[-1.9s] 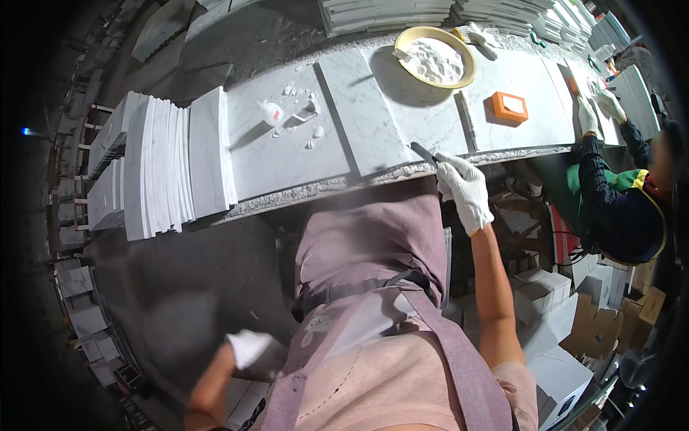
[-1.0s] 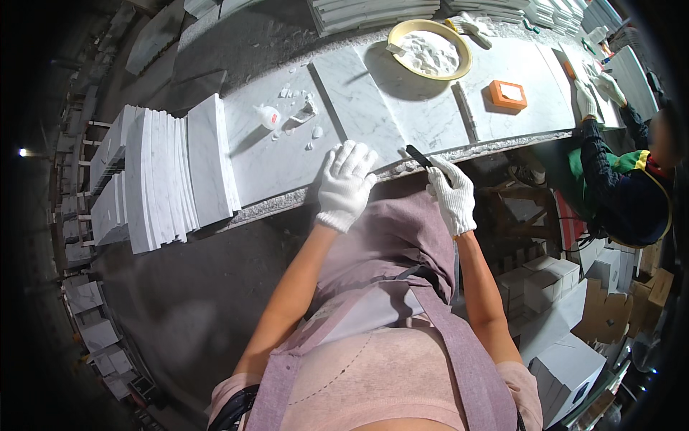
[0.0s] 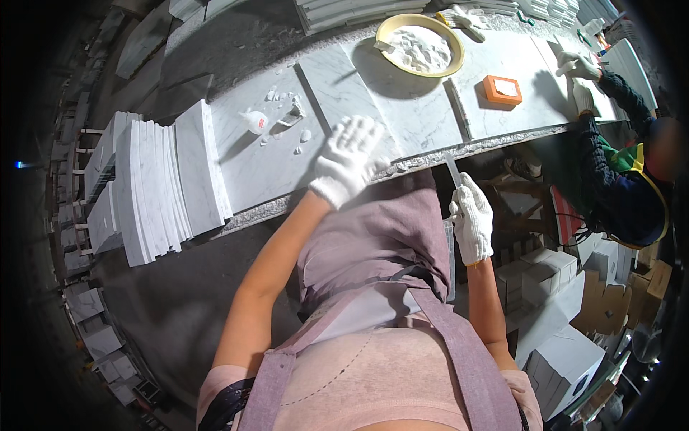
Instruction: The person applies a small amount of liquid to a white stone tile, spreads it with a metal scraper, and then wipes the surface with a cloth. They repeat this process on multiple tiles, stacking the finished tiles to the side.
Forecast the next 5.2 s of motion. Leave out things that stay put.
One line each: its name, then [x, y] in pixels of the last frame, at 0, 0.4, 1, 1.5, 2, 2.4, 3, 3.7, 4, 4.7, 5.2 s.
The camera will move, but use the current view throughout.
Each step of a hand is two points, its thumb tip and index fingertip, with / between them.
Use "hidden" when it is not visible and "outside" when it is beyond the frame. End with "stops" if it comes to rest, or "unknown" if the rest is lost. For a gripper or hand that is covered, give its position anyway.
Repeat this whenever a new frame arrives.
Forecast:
flat metal scraper: [453, 171] [456, 160] [393, 138] [385, 141] [386, 144] [385, 136] [384, 148] [417, 205] hidden hidden hidden
left hand: [391, 167]/[383, 126] [382, 151]/[370, 114] [364, 117]/[367, 100] [364, 116]/[367, 99] [363, 116]/[365, 99] [362, 116]/[366, 100] [363, 117]/[365, 99] [378, 151]/[382, 128] [394, 227]/[399, 208] [400, 182]/[405, 155] [397, 184]/[401, 155]
right hand: [460, 188]/[460, 176] [455, 182]/[448, 173] [419, 149]/[406, 133] [414, 147]/[398, 134] [414, 153]/[396, 140] [407, 147]/[389, 135] [416, 150]/[396, 140] [424, 227]/[419, 210] [423, 224]/[414, 209] [422, 223]/[412, 207] [420, 215]/[407, 207]

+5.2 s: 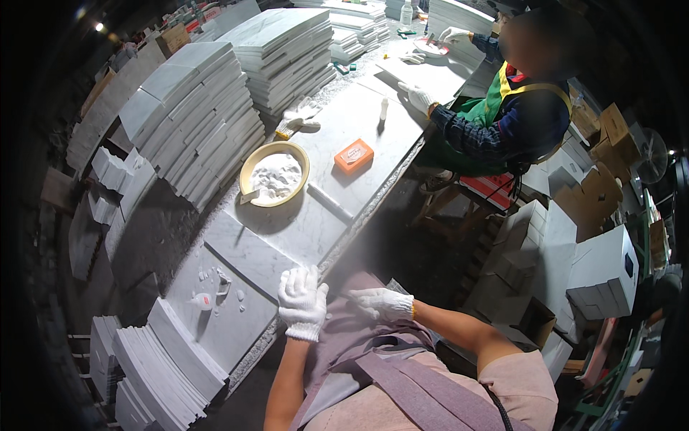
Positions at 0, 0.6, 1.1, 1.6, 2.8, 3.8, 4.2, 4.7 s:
flat metal scraper: hidden hidden hidden hidden [295, 276] [321, 310] [313, 260] [286, 186]
left hand: [324, 289]/[312, 268] [319, 286]/[306, 266] [323, 293]/[311, 277] [322, 290]/[311, 274] [345, 332]/[340, 321] [316, 302]/[318, 312] [314, 306]/[324, 310] [303, 306]/[315, 305]
right hand: [360, 297]/[348, 297] [360, 299]/[348, 300] [358, 298]/[347, 296] [360, 288]/[350, 280] [314, 267]/[298, 266] [329, 311]/[320, 297] [335, 260]/[327, 250] [298, 181]/[295, 176]

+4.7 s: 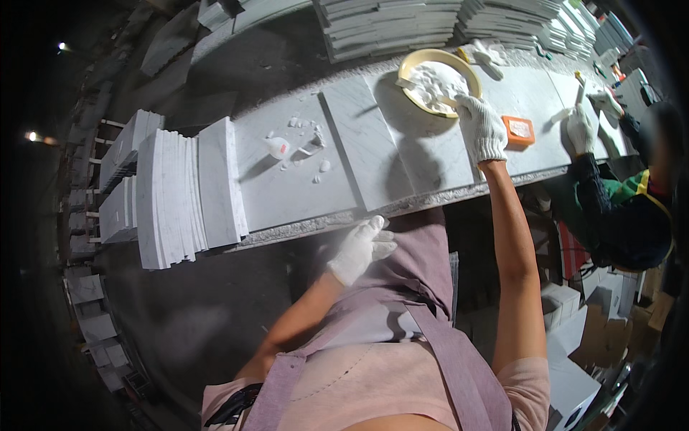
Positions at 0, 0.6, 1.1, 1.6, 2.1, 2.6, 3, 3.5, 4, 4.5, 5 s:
white marble tile: [364, 140] [364, 140] [364, 140] [364, 140] [362, 142] [370, 181] [374, 199] stops
orange sanding block: [518, 130] [515, 132] [513, 124] [520, 117] [404, 208] [405, 264] [441, 256] [422, 265] [417, 245] [498, 196] [498, 152]
left hand: [376, 219]/[384, 225] [370, 206]/[381, 216] [370, 210]/[379, 220] [372, 220]/[378, 223] [363, 209]/[373, 210] [368, 247]/[367, 260] [376, 256]/[368, 265] [375, 251]/[370, 258] [376, 253]/[371, 258] [373, 252]/[369, 257] [373, 253]/[375, 256]
right hand: [461, 107]/[460, 101] [520, 155]/[525, 121] [516, 145]/[523, 115] [514, 133]/[530, 117] [401, 228]/[409, 199] [402, 290]/[401, 247] [443, 256]/[434, 246] [418, 261]/[428, 239] [412, 257]/[429, 228] [489, 197]/[514, 176] [451, 181]/[472, 148]

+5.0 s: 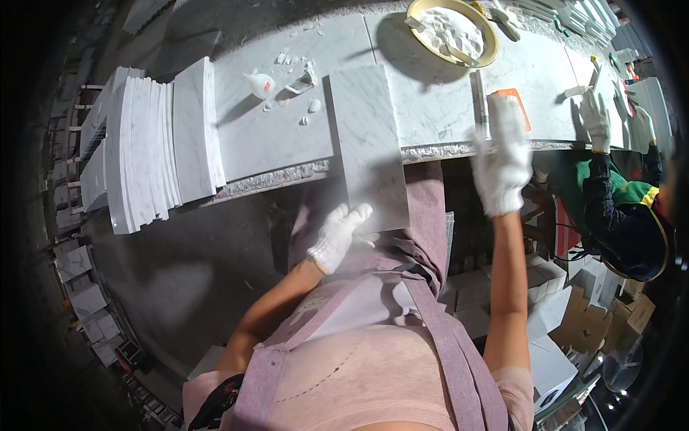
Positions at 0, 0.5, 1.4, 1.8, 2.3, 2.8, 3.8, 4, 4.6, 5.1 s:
white marble tile: [368, 145] [368, 147] [368, 147] [370, 146] [369, 146] [369, 147] [190, 129] [182, 135] [174, 139] [189, 135]
left hand: [364, 207]/[366, 210] [366, 208]/[366, 210] [360, 212]/[346, 214] [383, 146]/[375, 112] [370, 156]/[349, 121] [346, 223]/[343, 210] [265, 244]/[273, 246] [273, 239]/[277, 242] [268, 234]/[266, 228] [274, 229]/[279, 222]
right hand: [461, 134]/[487, 101] [401, 255]/[397, 223] [393, 197]/[383, 200] [395, 193]/[385, 199] [397, 190]/[384, 198] [396, 184]/[383, 193] [221, 136]/[225, 141] [205, 144]/[214, 149] [210, 160]/[229, 161] [211, 134]/[228, 98]

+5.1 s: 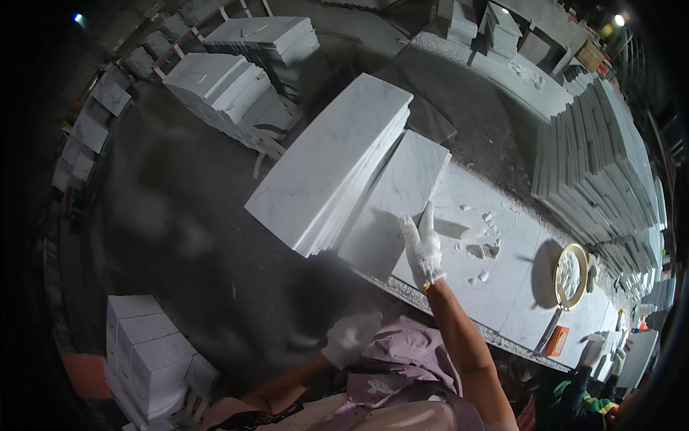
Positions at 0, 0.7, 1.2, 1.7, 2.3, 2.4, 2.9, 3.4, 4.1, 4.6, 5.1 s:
small squeeze bottle with red label: [475, 233] [475, 233] [475, 233] [475, 233] [475, 233] [475, 233] [475, 233] [461, 194] [464, 177] stops
curved white plastic scrap: [490, 251] [490, 251] [490, 251] [490, 251] [490, 251] [490, 251] [490, 251] [490, 251] [490, 251] [490, 248] [529, 280]
left hand: [377, 325]/[378, 319] [395, 323]/[394, 317] [413, 346]/[420, 318] [429, 356]/[433, 338] [469, 322]/[482, 310] [479, 309]/[493, 296] [454, 271]/[450, 253] [463, 196]/[444, 184] [448, 206]/[435, 186] [473, 253]/[478, 230] [516, 281]/[520, 266]
right hand: [405, 220]/[434, 202] [399, 211]/[423, 199] [424, 313]/[417, 298] [405, 346]/[408, 326] [487, 380]/[477, 374] [484, 377]/[474, 372] [485, 370]/[474, 369] stops

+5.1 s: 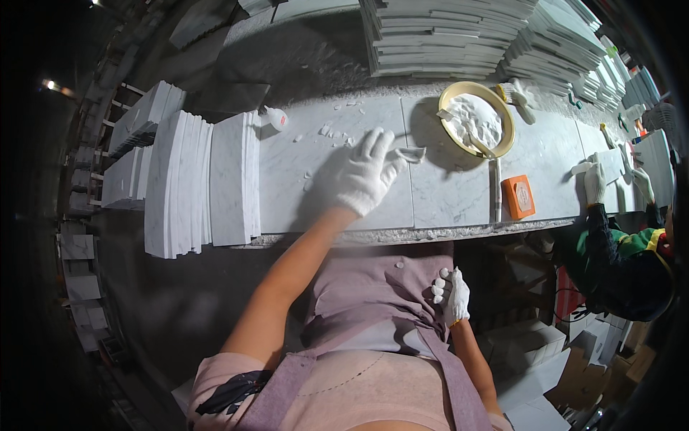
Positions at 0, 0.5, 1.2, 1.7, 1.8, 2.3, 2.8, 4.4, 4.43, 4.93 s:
brush with yellow bristles: [517, 100] [517, 100] [517, 100] [517, 100] [517, 100] [517, 100] [515, 99] [348, 137] [340, 149] [310, 135]
left hand: [395, 166]/[389, 149] [365, 178]/[368, 157] [299, 227]/[292, 220] [330, 148]/[321, 138] [318, 164]/[306, 168] [347, 230]/[344, 215] [388, 197]/[380, 171] [341, 275]/[335, 262] stops
right hand: [459, 268]/[444, 273] [458, 267]/[444, 274] [458, 268]/[445, 273] [462, 267]/[446, 273] [461, 267]/[445, 273] [466, 226]/[459, 218] [524, 105]/[524, 95] [359, 148]/[365, 133] [352, 158]/[354, 143] [321, 145]/[318, 133]

